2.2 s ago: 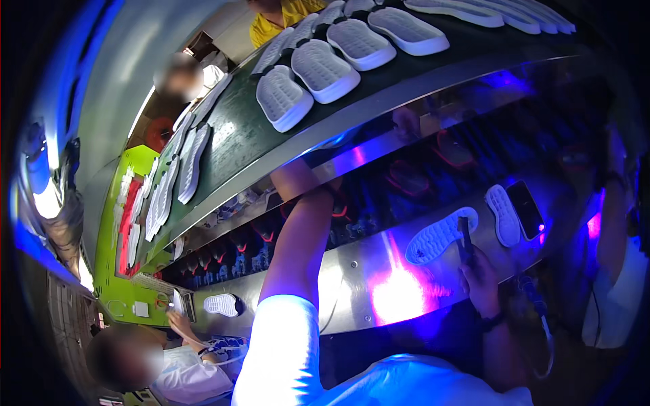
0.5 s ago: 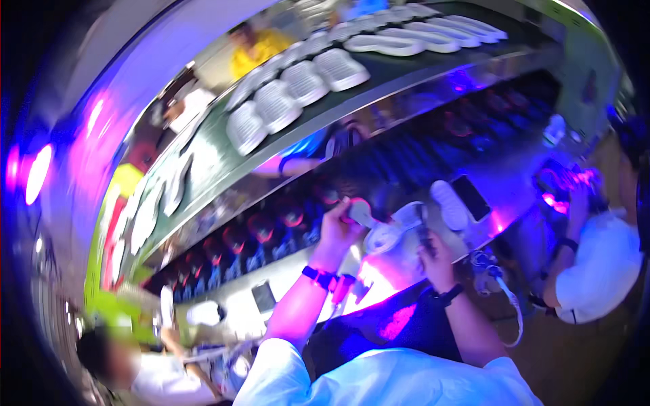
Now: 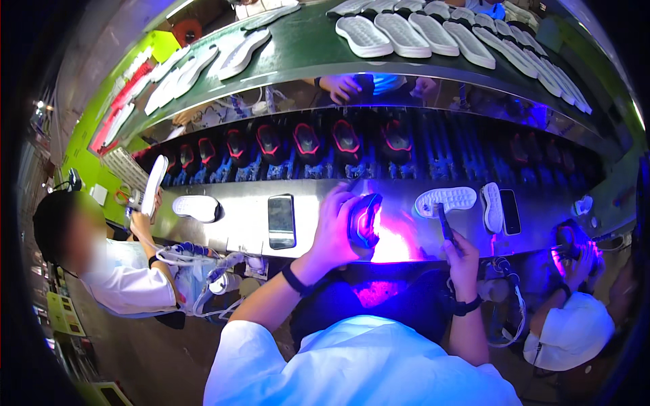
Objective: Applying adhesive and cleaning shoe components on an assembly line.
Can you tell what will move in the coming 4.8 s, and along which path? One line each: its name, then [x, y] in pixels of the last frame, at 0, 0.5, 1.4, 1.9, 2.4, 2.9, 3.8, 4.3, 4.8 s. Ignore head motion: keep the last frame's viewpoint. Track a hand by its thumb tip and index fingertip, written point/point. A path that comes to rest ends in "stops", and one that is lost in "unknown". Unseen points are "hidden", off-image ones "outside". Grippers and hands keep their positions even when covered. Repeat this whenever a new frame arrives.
black glue brush with hose: [446, 226] [412, 240] [412, 277] [427, 287] [443, 279] [448, 273] [475, 245] [453, 220] [465, 219]
black shoe upper with red trim: [364, 223] [363, 258] [367, 261] [382, 257] [395, 255] [400, 250] [424, 215] [412, 211] [426, 239]
left hand: [376, 242]/[363, 198] [367, 295]/[367, 271] [366, 297]/[375, 275] [395, 299]/[394, 263] [411, 282]/[413, 249] [420, 273]/[415, 230] [443, 237]/[430, 190] [396, 240]/[397, 188] [425, 280]/[422, 231]
right hand: [445, 243]/[449, 228] [413, 249]/[415, 239] [413, 283]/[410, 276] [429, 297]/[426, 285] [443, 290]/[441, 279] [448, 284]/[449, 273] [471, 257]/[475, 245] [458, 234]/[456, 226] [470, 236]/[466, 222]

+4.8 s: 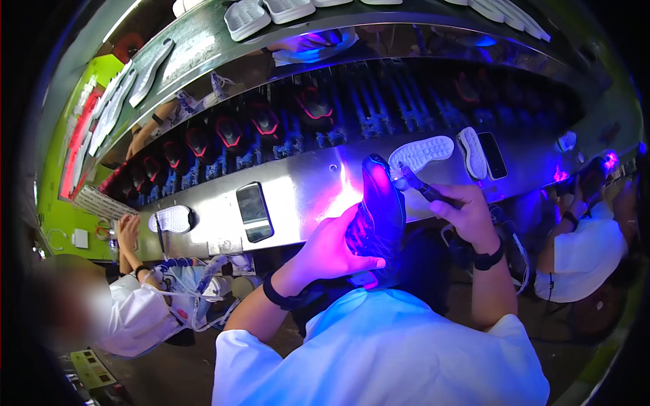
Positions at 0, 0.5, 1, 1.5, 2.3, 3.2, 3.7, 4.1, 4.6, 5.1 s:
black glue brush with hose: [422, 187] [429, 218] [432, 248] [453, 250] [457, 204] [424, 187] [455, 172] stops
black shoe upper with red trim: [378, 218] [394, 230] [368, 226] [371, 229] [384, 227] [373, 226] [353, 142] [338, 107] [335, 103] [331, 100]
left hand: [383, 267]/[373, 208] [392, 236]/[389, 210] [365, 221]/[351, 192] [368, 219]/[357, 199] [352, 219]/[384, 231] [360, 208]/[374, 194] [351, 123]/[340, 121] [365, 82]/[355, 82] [377, 76]/[367, 72] [407, 98]/[405, 89]
right hand: [431, 208]/[425, 190] [432, 231]/[431, 217] [441, 257]/[436, 244] [459, 265]/[456, 248] [468, 220]/[463, 197] [429, 205]/[427, 189] [455, 190]/[453, 177] stops

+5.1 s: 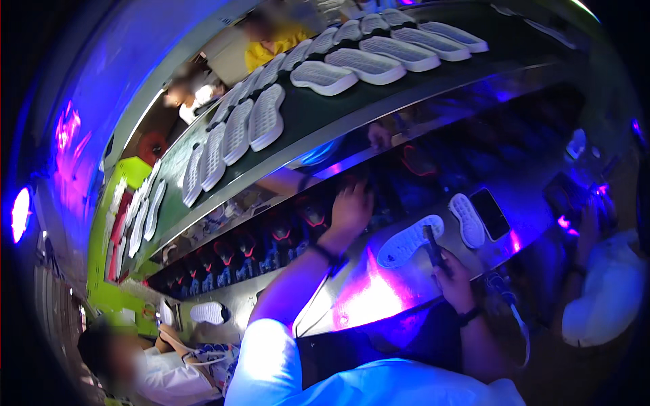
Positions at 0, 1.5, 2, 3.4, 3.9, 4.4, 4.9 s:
left hand: [370, 192]/[367, 182] [384, 292]/[377, 287] [344, 302]/[346, 302] unknown
right hand: [436, 269]/[438, 251] [379, 302]/[375, 299] [379, 332]/[360, 322] outside outside outside outside

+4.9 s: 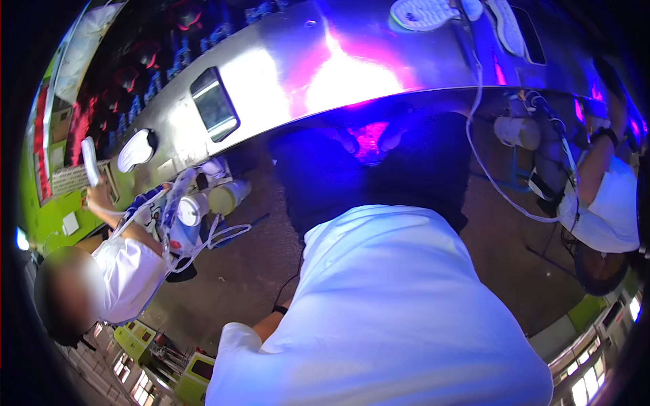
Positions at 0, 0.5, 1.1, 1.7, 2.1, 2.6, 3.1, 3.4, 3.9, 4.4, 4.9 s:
right hand: [461, 308]/[458, 302] [457, 242]/[453, 234] [432, 263]/[423, 244] [427, 215]/[425, 213] [426, 213]/[426, 205] [445, 179]/[450, 177] [439, 165]/[423, 136] [429, 215]/[416, 147] [443, 190]/[444, 174] [449, 180]/[457, 175] [474, 161]/[460, 129]

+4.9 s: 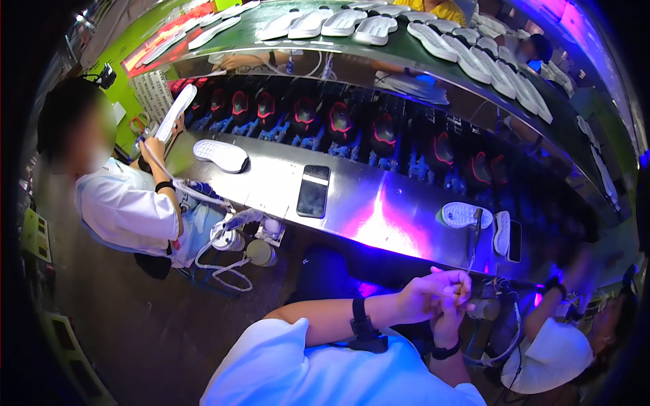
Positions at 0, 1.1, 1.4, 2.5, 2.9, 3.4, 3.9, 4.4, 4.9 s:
black glue brush with hose: [474, 235] [474, 235] [474, 235] [474, 235] [482, 229] [481, 234] [488, 241] [464, 253] [447, 244]
black shoe upper with red trim: [443, 148] [443, 148] [443, 148] [443, 148] [443, 148] [431, 149] [423, 172] [427, 237] [414, 252]
left hand: [450, 288]/[466, 288] [458, 270]/[486, 268] [475, 273]/[473, 261] [344, 264]/[347, 262] [399, 221]/[405, 213] [440, 132]/[438, 124] [405, 142]/[410, 147] [423, 277]/[425, 232] [404, 285]/[415, 271]
right hand: [446, 296]/[443, 281] [385, 244]/[377, 231] [381, 234]/[374, 220] [468, 289]/[467, 286] [469, 245]/[475, 235] [465, 249]/[470, 240] [474, 255]/[476, 246] [458, 267]/[461, 256] [443, 257]/[445, 249]

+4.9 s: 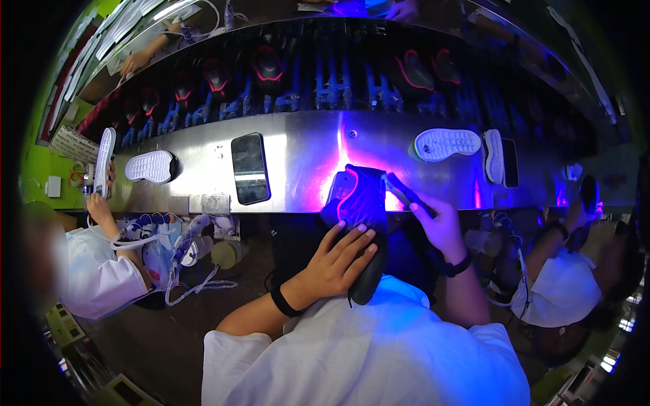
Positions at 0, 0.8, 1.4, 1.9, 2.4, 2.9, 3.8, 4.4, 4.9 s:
black glue brush with hose: [409, 195] [421, 246] [440, 245] [466, 243] [486, 227] [484, 180] [477, 164] [459, 201] [476, 221]
black shoe upper with red trim: [360, 225] [373, 221] [401, 224] [430, 205] [444, 185] [434, 142] [433, 184] [445, 186] [431, 190]
left hand: [363, 263]/[370, 245] [371, 262]/[385, 238] [403, 257]/[414, 218] [425, 231]/[433, 178] [445, 213]/[444, 154] [440, 182]/[431, 113] [425, 237]/[417, 179] [432, 191]/[423, 177] [415, 185]/[409, 175]
right hand: [411, 206]/[412, 193] [423, 257]/[420, 241] [437, 259]/[435, 240] [458, 256]/[457, 239] [477, 244]/[485, 225] [475, 197]/[480, 179] [473, 183]/[473, 162] [456, 218]/[456, 202] [478, 235]/[472, 219]

